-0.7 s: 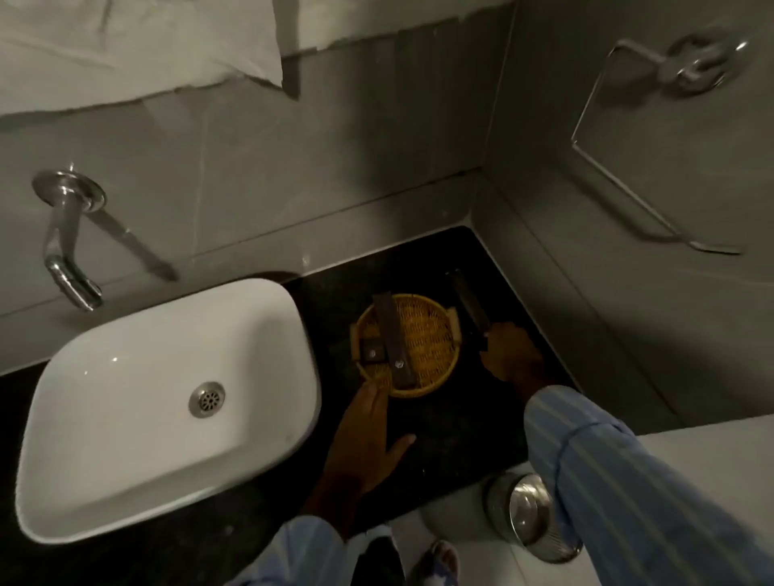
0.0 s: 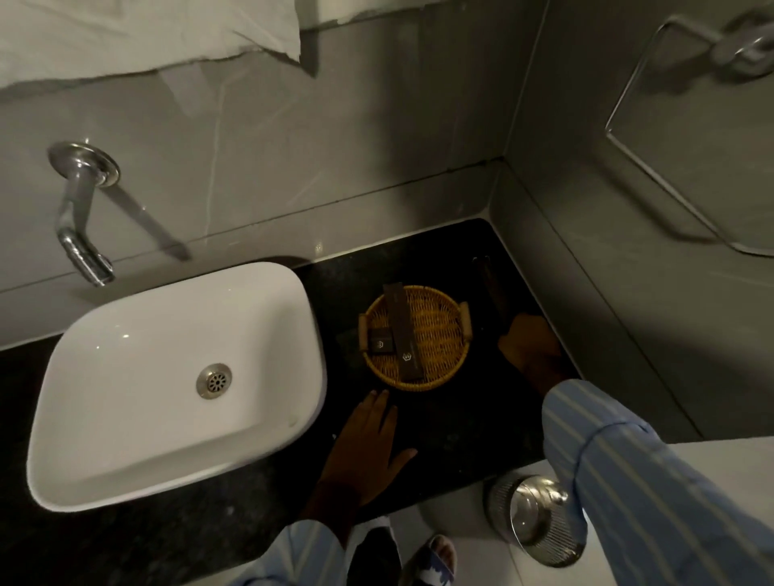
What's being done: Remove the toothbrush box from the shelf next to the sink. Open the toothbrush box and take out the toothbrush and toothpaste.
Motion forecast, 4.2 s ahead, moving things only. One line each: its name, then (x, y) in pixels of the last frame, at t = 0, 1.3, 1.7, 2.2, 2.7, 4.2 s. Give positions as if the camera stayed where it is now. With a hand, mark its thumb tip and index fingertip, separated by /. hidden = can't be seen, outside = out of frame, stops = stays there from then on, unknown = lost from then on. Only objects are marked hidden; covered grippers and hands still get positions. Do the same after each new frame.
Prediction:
long brown toothbrush box: (496, 296) (501, 70) (501, 118) (515, 116) (528, 7) outside
left hand: (415, 444)/(393, 400) outside outside/(412, 20) (403, 63)/(406, 65) (379, 117)/(399, 108) (446, 131)/(445, 143)
right hand: (509, 337)/(518, 335) (556, 172)/(571, 135) (540, 207)/(551, 167) (498, 102)/(471, 109) (493, 30)/(487, 38) (486, 27)/(495, 46)

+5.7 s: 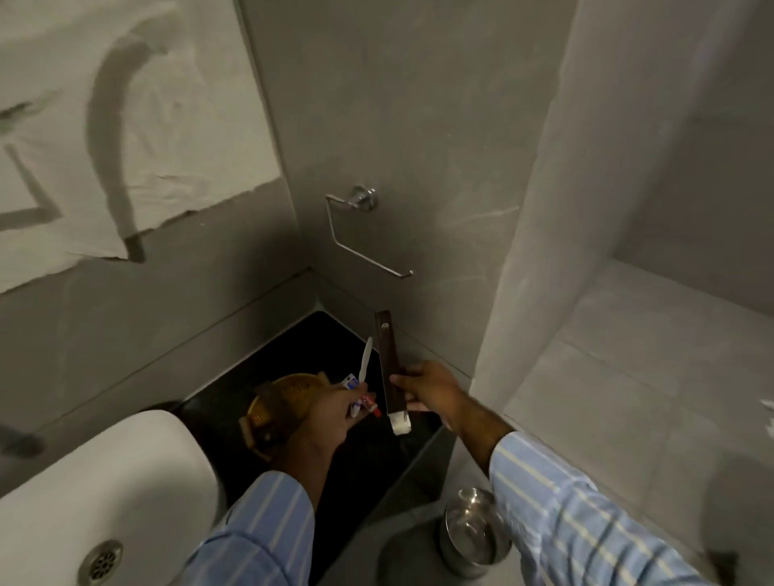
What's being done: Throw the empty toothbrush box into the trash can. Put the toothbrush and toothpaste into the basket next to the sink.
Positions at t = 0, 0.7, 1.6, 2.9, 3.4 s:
long brown toothbrush box: (391, 369) (484, 498) (491, 486) hidden hidden
white toothbrush: (363, 369) (454, 465) (464, 482) (317, 373) (301, 373)
small toothpaste tube: (362, 396) (443, 490) (443, 505) (276, 357) (279, 385)
left hand: (366, 393)/(363, 381) (453, 493)/(447, 492) (451, 503)/(447, 497) (276, 356)/(272, 357) (280, 381)/(277, 375)
right hand: (394, 380)/(392, 380) (488, 503)/(486, 507) (492, 497)/(495, 494) (315, 372)/(315, 371) (301, 365)/(307, 368)

